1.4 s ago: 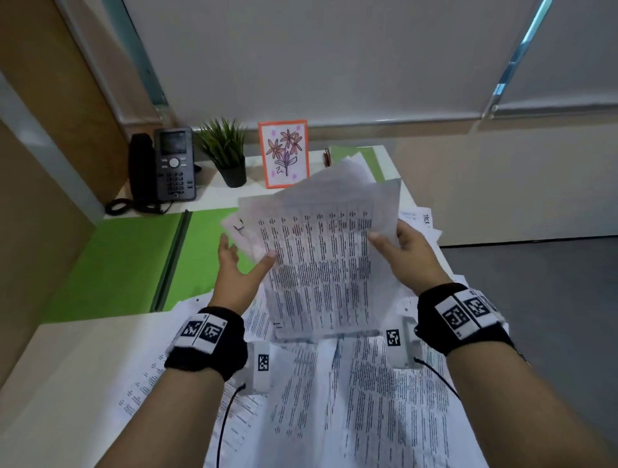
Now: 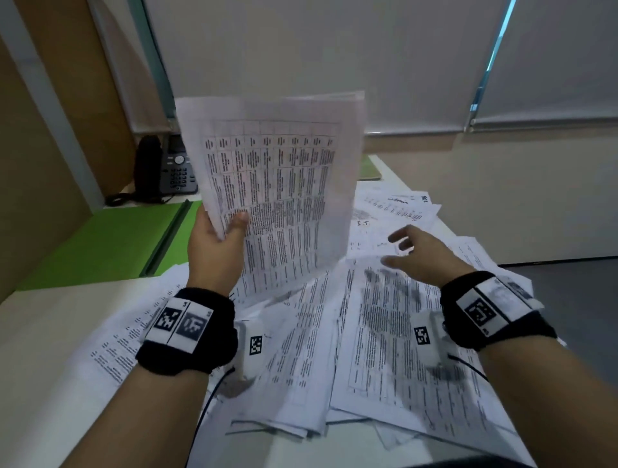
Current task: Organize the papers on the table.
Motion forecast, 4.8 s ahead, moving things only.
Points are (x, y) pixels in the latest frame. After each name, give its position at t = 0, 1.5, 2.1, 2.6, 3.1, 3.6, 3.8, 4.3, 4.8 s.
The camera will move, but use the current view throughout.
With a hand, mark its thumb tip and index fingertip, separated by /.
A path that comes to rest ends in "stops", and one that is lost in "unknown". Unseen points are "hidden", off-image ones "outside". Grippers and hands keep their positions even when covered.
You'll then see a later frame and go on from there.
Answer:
stack of printed papers: (275, 198) (318, 214) (310, 204) (252, 200) (263, 244) (216, 206) (218, 213) (187, 209) (265, 230)
printed sheets headed ADMIN: (295, 352) (295, 352) (295, 352) (295, 352) (296, 346) (357, 258) (389, 186) (381, 138) (302, 226)
left hand: (245, 209)/(231, 193) (294, 209)/(283, 195) (274, 209)/(249, 194) (221, 223)/(208, 201) (223, 244)/(216, 230) (192, 233)/(187, 227) (189, 237)/(184, 237) (153, 249)/(151, 228) (213, 210)/(221, 209)
right hand: (379, 257)/(388, 239) (337, 147)/(354, 117) (369, 199)/(378, 191) (330, 277)/(360, 249) (313, 262)/(312, 255) (406, 190)/(408, 183) (460, 151)/(463, 144) (479, 113)/(489, 105) (377, 166)/(378, 158)

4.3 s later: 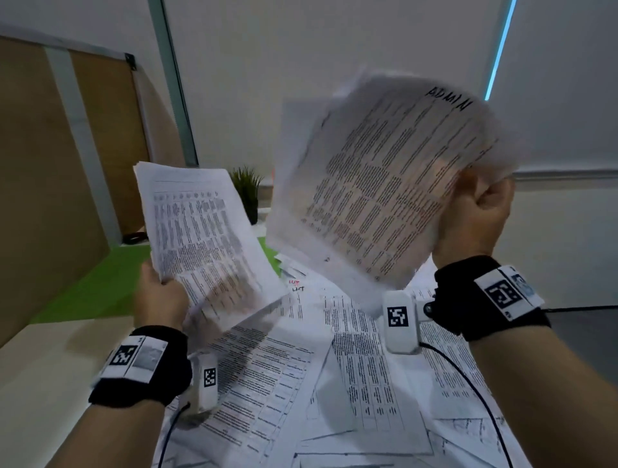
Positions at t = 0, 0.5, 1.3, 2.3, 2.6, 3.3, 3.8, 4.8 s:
stack of printed papers: (205, 246) (277, 267) (273, 268) (158, 249) (156, 254) (160, 255) (152, 260) (259, 264)
printed sheets headed ADMIN: (381, 188) (309, 266) hidden hidden hidden hidden hidden hidden
sheets with printed table: (256, 381) (256, 381) (256, 381) (256, 381) (180, 400) (199, 409) (290, 239) hidden
left hand: (170, 283)/(170, 263) (231, 248)/(237, 247) (228, 278)/(220, 262) (123, 273)/(104, 249) (123, 278)/(107, 255) (130, 279)/(117, 260) (117, 284)/(110, 265) (223, 262)/(199, 249)
right hand: (466, 168)/(475, 161) (379, 211)/(380, 204) (339, 244)/(336, 246) (266, 355)/(283, 307) (263, 356)/(285, 327) (273, 344)/(280, 325) (347, 244)/(352, 242) (306, 260)/(324, 238)

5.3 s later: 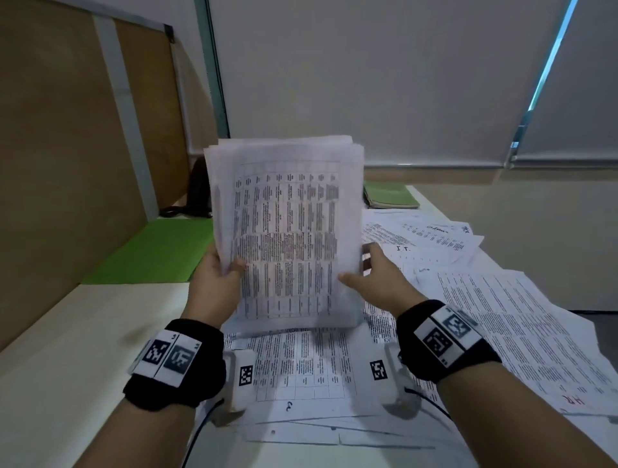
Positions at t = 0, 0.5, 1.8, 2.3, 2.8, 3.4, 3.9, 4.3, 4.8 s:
stack of printed papers: (288, 234) (220, 207) (219, 207) (309, 228) (303, 241) (245, 225) (227, 226) (232, 223) (256, 217)
printed sheets headed TASK LIST: (295, 367) (295, 367) (372, 234) (312, 233) hidden hidden hidden hidden hidden
hole-punched printed sheets: hidden hidden (282, 366) (282, 366) (282, 366) (282, 366) (263, 350) (312, 302) (390, 216)
left hand: (241, 254)/(236, 237) (195, 247)/(185, 230) (196, 240)/(187, 222) (269, 246)/(248, 221) (256, 272)/(249, 248) (205, 252)/(202, 241) (190, 260)/(189, 247) (194, 257)/(195, 242) (221, 251)/(223, 234)
right hand: (339, 270)/(351, 253) (321, 326)/(353, 277) (405, 217)/(405, 220) (358, 223)/(390, 208) (348, 256)/(357, 245) (323, 296)/(356, 270) (305, 326)/(340, 273) (370, 284)/(367, 277) (443, 219)/(445, 211)

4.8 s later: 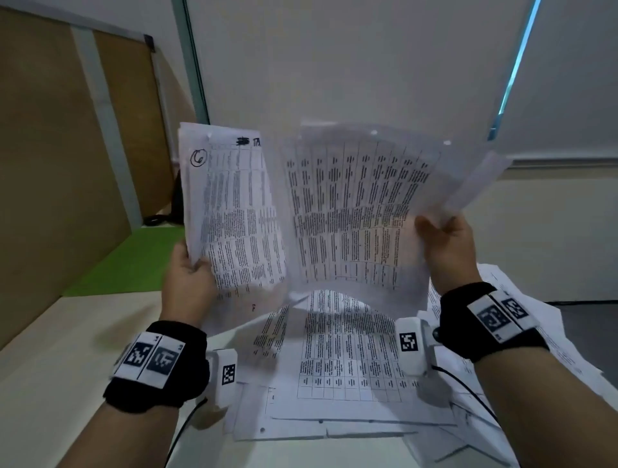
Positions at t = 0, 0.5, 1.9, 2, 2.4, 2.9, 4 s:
stack of printed papers: (239, 222) (321, 237) (329, 245) (329, 244) (293, 235) (284, 238) (337, 230)
hole-punched printed sheets: (359, 214) (344, 234) hidden hidden hidden hidden hidden
sheets with printed table: (352, 352) (352, 352) (352, 352) (352, 352) (352, 352) (361, 350) (448, 345)
left hand: (206, 256)/(207, 239) (270, 264)/(276, 240) (290, 266)/(277, 251) (288, 269)/(281, 252) (256, 255)/(248, 232) (247, 258)/(238, 237) (303, 248)/(300, 231)
right hand: (418, 217)/(419, 210) (375, 233)/(380, 218) (379, 247)/(388, 234) (376, 255)/(383, 241) (387, 309)/(408, 277) (367, 319)/(393, 280) (448, 321)/(485, 279)

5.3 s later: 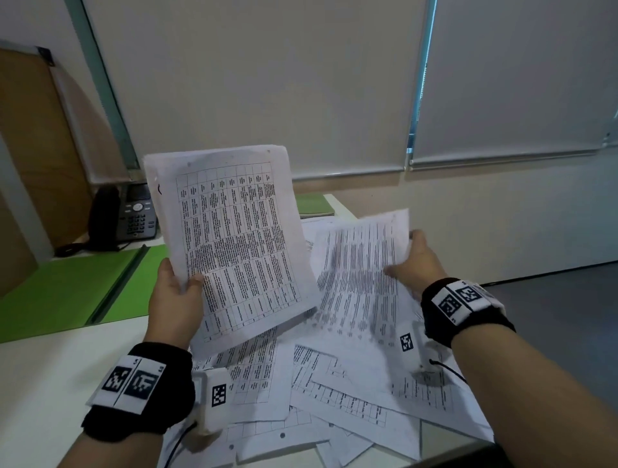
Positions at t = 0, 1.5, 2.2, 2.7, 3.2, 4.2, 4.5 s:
stack of printed papers: (232, 246) (258, 250) (257, 245) (255, 260) (251, 242) (242, 244) (231, 244)
sheets with printed table: (359, 280) (229, 237) hidden hidden hidden hidden hidden
loose bunch of printed sheets: hidden (420, 306) (420, 306) (420, 306) (380, 350) (364, 344) (362, 332)
left hand: (199, 270)/(195, 254) (185, 252)/(194, 251) (206, 262)/(188, 232) (207, 277)/(195, 255) (205, 260)/(197, 236) (204, 261)/(194, 240) (194, 263)/(180, 241)
right hand: (386, 268)/(401, 241) (325, 240)/(335, 210) (302, 229)/(331, 206) (308, 264)/(324, 241) (379, 319)/(398, 321) (392, 292)/(398, 288) (394, 263)/(393, 262)

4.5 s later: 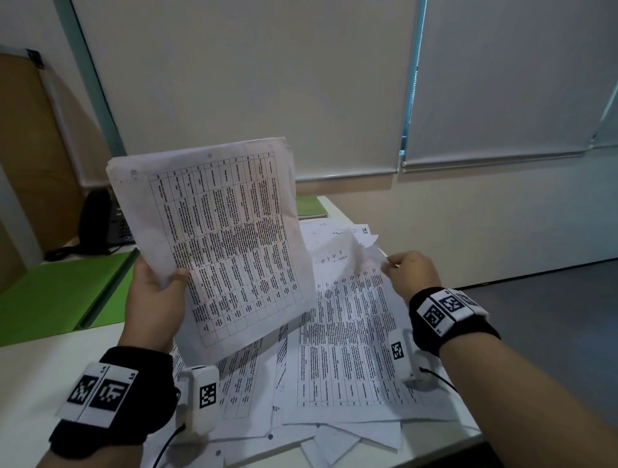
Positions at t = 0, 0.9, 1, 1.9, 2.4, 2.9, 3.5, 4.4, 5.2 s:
stack of printed papers: (222, 246) (154, 234) (154, 236) (189, 277) (229, 328) (234, 324) (214, 303) (232, 262) (223, 262)
loose bunch of printed sheets: (352, 333) (338, 226) (333, 199) (299, 234) (279, 263) (306, 263) (249, 294) (232, 264) hidden
left hand: (184, 266)/(170, 244) (122, 263)/(100, 250) (120, 265)/(94, 253) (172, 275)/(175, 255) (212, 288)/(190, 278) (187, 307)/(177, 286) (176, 299)/(171, 274) (167, 275)/(171, 257) (182, 260)/(145, 245)
right hand: (385, 264)/(384, 263) (415, 157)/(408, 153) (428, 140)/(423, 135) (398, 215)/(400, 209) (381, 237)/(391, 230) (391, 216)/(394, 207) (289, 204)/(282, 204) (313, 198)/(312, 195) (279, 225)/(312, 203)

